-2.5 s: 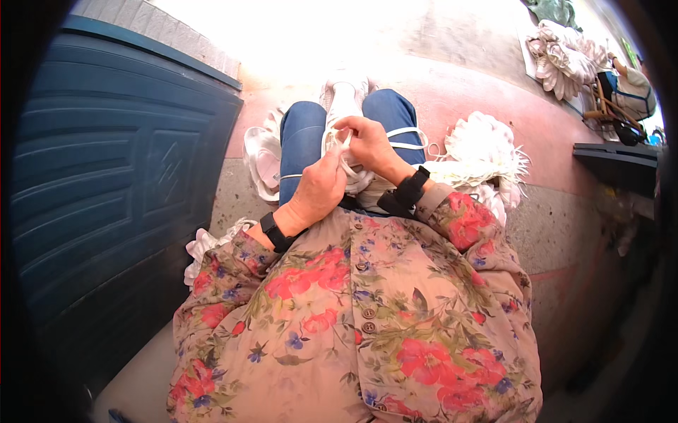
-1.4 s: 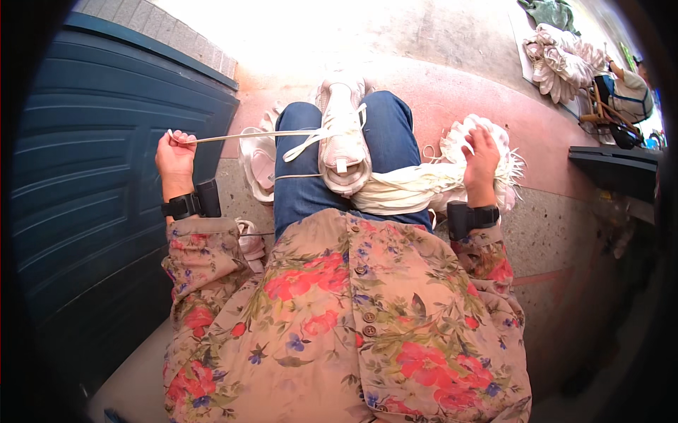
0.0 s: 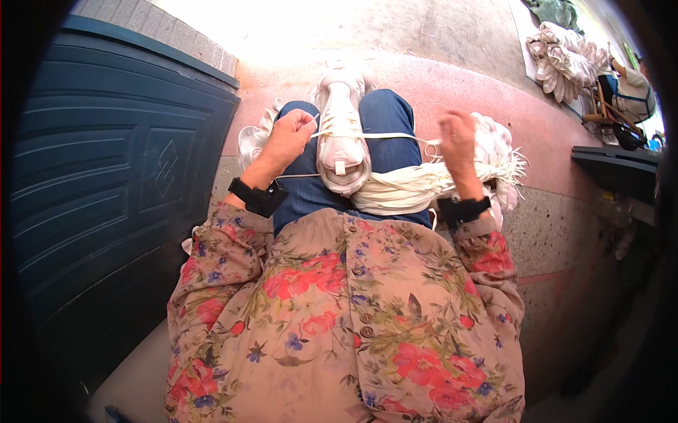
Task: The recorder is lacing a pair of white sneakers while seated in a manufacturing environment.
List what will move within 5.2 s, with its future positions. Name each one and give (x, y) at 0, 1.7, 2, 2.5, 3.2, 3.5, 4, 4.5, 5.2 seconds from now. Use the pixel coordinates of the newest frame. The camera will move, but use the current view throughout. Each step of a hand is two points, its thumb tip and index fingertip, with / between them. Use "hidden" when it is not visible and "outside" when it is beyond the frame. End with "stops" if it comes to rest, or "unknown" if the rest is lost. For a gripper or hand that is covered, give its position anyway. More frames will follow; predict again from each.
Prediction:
white shoelace: (347, 134) (327, 130) (319, 133) (342, 132) (355, 125) (344, 122) (319, 136) (342, 132) (341, 132)
left hand: (314, 124)/(314, 127) (209, 86)/(223, 85) (121, 122)/(133, 106) (314, 128)/(316, 132) (349, 123)/(348, 117) (333, 111)/(332, 104) (77, 139)/(83, 126) (343, 159)/(350, 153) (309, 154)/(310, 156)
right hand: (449, 117)/(447, 115) (357, 130)/(358, 121) (371, 117)/(374, 113) (368, 125)/(365, 119) (366, 109)/(364, 99) (356, 119)/(349, 112) (360, 119)/(362, 112) (371, 148)/(369, 144) (371, 140)/(372, 141)

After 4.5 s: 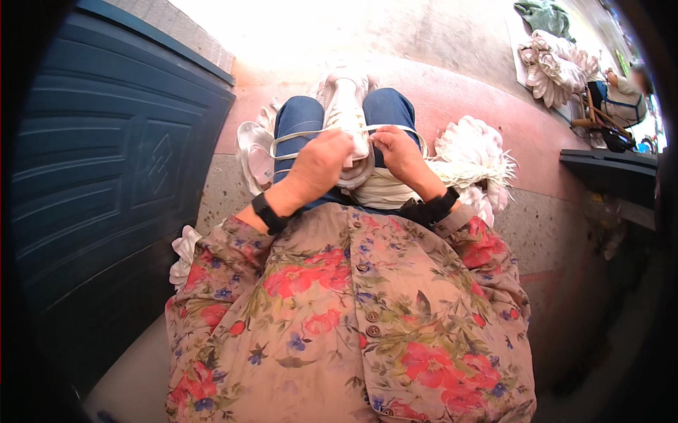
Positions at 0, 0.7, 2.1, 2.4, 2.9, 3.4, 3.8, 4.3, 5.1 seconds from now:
white shoelace: (345, 126) (342, 127) (343, 125) (347, 126) (363, 126) (365, 109) (358, 109) (349, 113) (395, 115)
left hand: (347, 152)/(354, 147) (309, 148)/(309, 151) (331, 143)/(323, 139) (331, 110)/(329, 108) (366, 120)/(372, 106) (356, 108)/(363, 99) (359, 102)/(350, 107) (363, 90)/(362, 87) (363, 91)/(367, 78)
right hand: (373, 143)/(370, 140) (373, 135)/(373, 137) (370, 136)/(372, 136) (371, 136)/(372, 137) (366, 138)/(366, 136) (365, 135)/(365, 134) (363, 128)/(365, 127) (367, 136)/(368, 134) (566, 96)/(557, 79)

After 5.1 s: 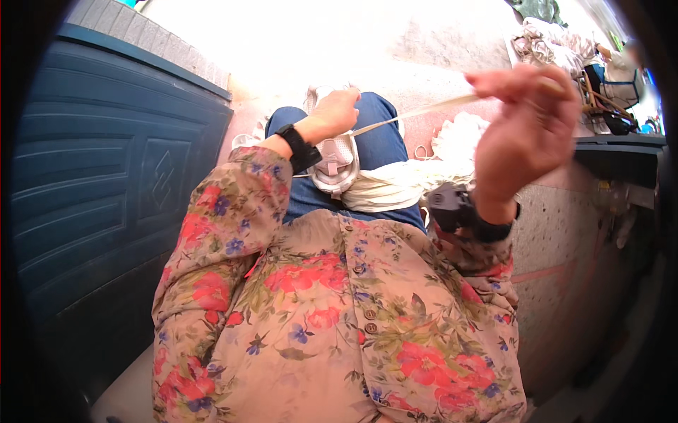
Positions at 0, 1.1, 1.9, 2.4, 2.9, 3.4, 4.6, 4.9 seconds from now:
white shoelace: (381, 124) (326, 132) (350, 114) (341, 127) stops
left hand: (355, 102)/(359, 88) (303, 134)/(300, 136) (377, 140)/(387, 126) (204, 94)/(215, 93) (309, 157)/(309, 160) (304, 159)/(307, 159) (323, 162)/(315, 162) (328, 160)/(328, 157)
right hand: (546, 84)/(534, 67) (346, 126)/(341, 132) (454, 35)/(416, 22) (418, 104)/(413, 102) (375, 141)/(376, 143) (367, 143)/(367, 145) (367, 150)/(371, 146) (368, 152)/(361, 144)

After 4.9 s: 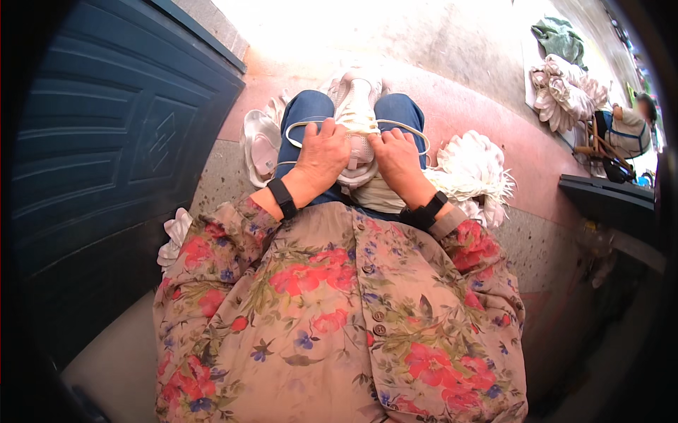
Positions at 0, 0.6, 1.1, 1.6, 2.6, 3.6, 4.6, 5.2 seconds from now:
white and pink sneaker upper: hidden hidden hidden (258, 151) (291, 115) (376, 131) (351, 128) (356, 135)
white shoelace: hidden hidden hidden hidden hidden hidden (418, 161) (390, 135)
left hand: (339, 151)/(339, 149) (364, 114)/(360, 115) (283, 99)/(274, 93) (238, 129)/(230, 127) (229, 83)/(238, 70) (345, 189)/(356, 173) (345, 183)/(348, 166) (343, 186)/(350, 174)
right hand: (379, 150)/(374, 141) (372, 110)/(371, 111) (394, 131)/(395, 129) (391, 188)/(399, 189) (272, 147)/(278, 130) (409, 112)/(399, 109) (410, 158)/(398, 170) (397, 120)/(389, 127)

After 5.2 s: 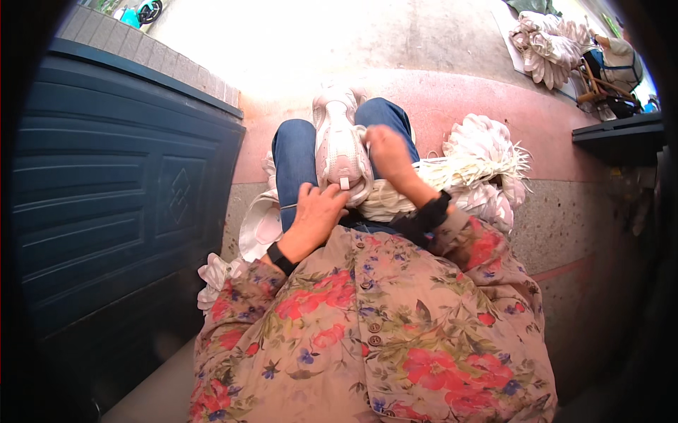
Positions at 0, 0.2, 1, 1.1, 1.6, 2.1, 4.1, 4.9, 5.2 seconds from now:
white shoelace: (370, 145) (386, 145) (374, 180) (378, 179) (370, 184) (368, 185) (323, 122) (351, 130) (337, 136)
left hand: (342, 206)/(345, 193) (325, 164)/(334, 172) (338, 146)/(334, 146) (335, 141)/(329, 138) (335, 141)/(328, 140) (335, 140)/(328, 140) (119, 204)/(115, 199) (347, 134)/(350, 139) (343, 134)/(348, 137)
right hand: (370, 129)/(367, 137) (376, 104)/(368, 115) (376, 114)/(364, 119) (370, 114)/(363, 123) (350, 136)/(351, 135) (349, 138)/(350, 136) (629, 131)/(627, 116) (369, 140)/(370, 141) (364, 136)/(365, 137)

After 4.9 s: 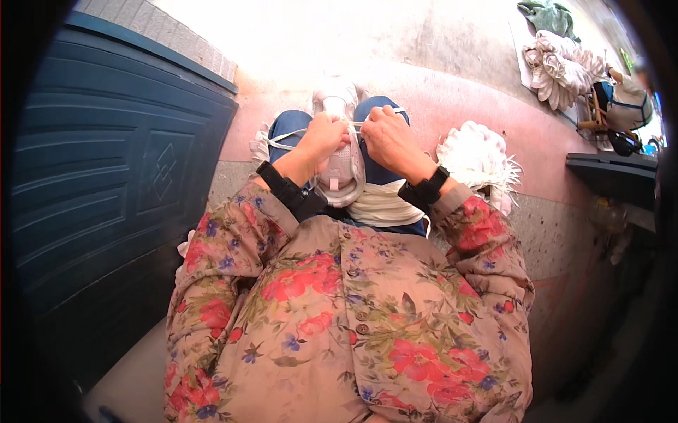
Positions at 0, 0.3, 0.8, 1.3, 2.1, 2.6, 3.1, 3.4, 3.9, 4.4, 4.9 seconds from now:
white shoelace: (352, 124) (336, 127) (338, 127) (343, 126) (342, 130) (345, 130) (364, 134) (341, 134) (325, 117) (330, 125) (327, 125)
left hand: (347, 127)/(349, 132) (343, 126)/(347, 130) (343, 127)/(345, 132) (336, 132)/(335, 130) (348, 141)/(339, 141) (334, 150)/(333, 155) (320, 132)/(325, 129) (320, 134)/(320, 140) (317, 128)/(316, 130) (326, 135)/(319, 131) (321, 137)/(325, 137)
right hand: (368, 136)/(369, 137) (364, 131)/(364, 132) (357, 128)/(357, 130) (357, 129)/(359, 128) (356, 137)/(358, 136) (349, 157)/(350, 154) unknown

